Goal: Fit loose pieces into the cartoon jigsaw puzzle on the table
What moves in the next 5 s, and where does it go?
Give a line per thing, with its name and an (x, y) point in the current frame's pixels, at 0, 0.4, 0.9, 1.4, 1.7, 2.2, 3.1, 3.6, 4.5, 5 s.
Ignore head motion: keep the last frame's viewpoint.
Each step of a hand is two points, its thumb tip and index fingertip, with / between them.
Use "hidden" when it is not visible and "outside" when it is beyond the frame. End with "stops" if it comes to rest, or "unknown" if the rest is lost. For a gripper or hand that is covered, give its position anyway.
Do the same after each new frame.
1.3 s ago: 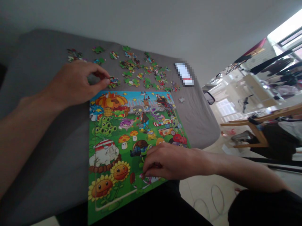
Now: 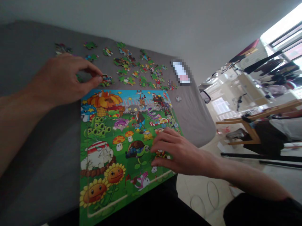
purple and green jigsaw piece: (106, 78) (107, 78) (107, 78) (106, 79) (106, 80) (107, 80) (135, 100) (153, 112) (154, 109) (154, 108)
left hand: (102, 77)/(101, 77) (101, 77)/(101, 77) (102, 78)/(101, 77) (102, 78)/(102, 77) (102, 79)/(102, 78) (103, 78)/(100, 77) (131, 100)/(127, 105) (136, 120)/(143, 114) (149, 126)/(151, 120) (146, 125)/(150, 118)
right hand: (149, 168)/(150, 158) (156, 175)/(157, 174) (153, 181)/(149, 176) (151, 197)/(144, 184) (152, 193)/(144, 183) (153, 193)/(144, 183) (138, 98)/(129, 97) (158, 115)/(155, 115) (159, 111)/(156, 111) (159, 111)/(156, 112)

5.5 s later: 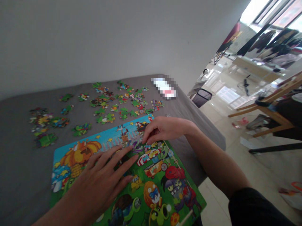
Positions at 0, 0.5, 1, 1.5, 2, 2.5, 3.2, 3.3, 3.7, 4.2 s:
right hand: (146, 146)/(142, 148) (145, 146)/(142, 147) (146, 146)/(142, 147) (146, 146)/(142, 147) (146, 145)/(141, 147) (146, 145)/(140, 146) (147, 147)/(141, 147) (148, 151)/(142, 150) (145, 159)/(141, 155) (147, 156)/(141, 150)

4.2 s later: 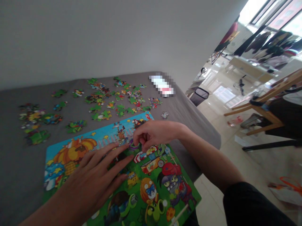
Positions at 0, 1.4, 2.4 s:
left hand: (123, 173)/(134, 157) (124, 174)/(132, 157) (98, 149)/(107, 137)
right hand: (143, 153)/(138, 148) (141, 151)/(142, 140) (136, 111)/(135, 106)

